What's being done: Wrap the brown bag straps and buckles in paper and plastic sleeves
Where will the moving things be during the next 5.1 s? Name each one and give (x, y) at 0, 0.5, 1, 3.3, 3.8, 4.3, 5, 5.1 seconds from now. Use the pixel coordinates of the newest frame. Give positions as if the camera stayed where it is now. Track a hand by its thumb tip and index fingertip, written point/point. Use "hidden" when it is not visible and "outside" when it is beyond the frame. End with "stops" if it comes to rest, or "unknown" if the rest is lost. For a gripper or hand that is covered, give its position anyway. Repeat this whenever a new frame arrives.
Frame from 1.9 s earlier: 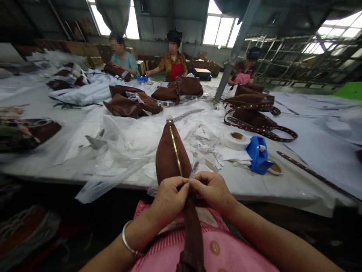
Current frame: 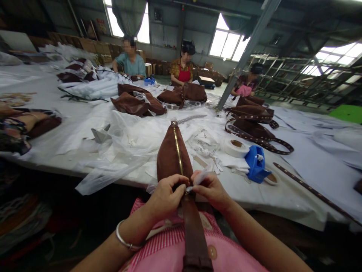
small clear plastic sleeve: (200, 178) (195, 171) hidden hidden hidden hidden hidden hidden
white wrapping paper piece: hidden hidden hidden (251, 151) (251, 151) (237, 153) (224, 169) (226, 169)
left hand: (184, 187)/(190, 184) (193, 217)/(203, 214) (189, 177)/(186, 186) unknown
right hand: (193, 188)/(194, 188) (204, 170)/(197, 171) (187, 174)/(182, 182) (273, 170)/(274, 173) (235, 164)/(235, 162) (235, 160)/(233, 162) (210, 186)/(206, 180) (213, 179)/(207, 185)

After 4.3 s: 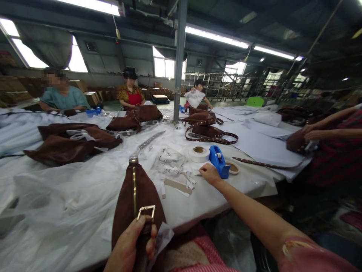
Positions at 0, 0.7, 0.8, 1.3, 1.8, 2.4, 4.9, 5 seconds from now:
brown zippered bag with buckle strap: (137, 208) (131, 218) (132, 218) (137, 215) (138, 212) (137, 213) hidden hidden
white wrapping paper piece: (195, 170) outside (135, 271) (166, 249) (168, 240) (165, 238) hidden hidden
left hand: (146, 213)/(155, 229) (150, 218)/(159, 219) (149, 219)/(159, 217) (160, 222)/(165, 222) stops
right hand: (201, 170)/(201, 172) (176, 230)/(171, 222) (178, 217)/(176, 225) (173, 220)/(178, 222) (179, 211)/(183, 213) (179, 214)/(184, 216) (197, 164)/(191, 153) (197, 165)/(192, 152)

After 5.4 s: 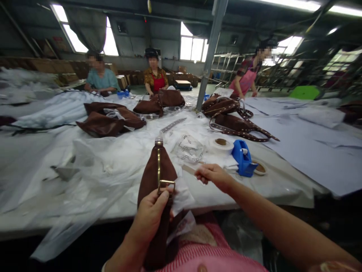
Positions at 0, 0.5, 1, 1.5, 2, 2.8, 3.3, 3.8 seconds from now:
brown zippered bag with buckle strap: (157, 181) (156, 192) (154, 201) (148, 204) (148, 199) hidden hidden (155, 191)
white wrapping paper piece: (180, 196) (179, 197) (169, 184) (166, 183) (164, 189) (159, 183) (167, 180) (175, 178)
left hand: (170, 191)/(172, 193) (177, 201)/(179, 210) (173, 207)/(176, 211) (173, 206)/(175, 216) (174, 206)/(176, 211) unknown
right hand: (199, 165)/(197, 173) (184, 189)/(188, 193) (180, 186)/(184, 193) (177, 188)/(181, 199) (175, 195)/(178, 204) (165, 203)/(175, 202) unknown

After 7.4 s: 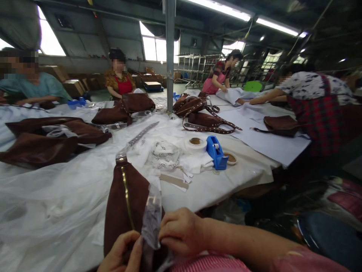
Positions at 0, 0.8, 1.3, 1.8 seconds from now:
white wrapping paper piece: (152, 219) (153, 197) stops
bundle of printed plastic sleeves: (165, 155) (165, 155) (161, 148) (157, 147)
right hand: (164, 239)/(162, 236) (178, 158)/(170, 153) (172, 149)/(169, 147) unknown

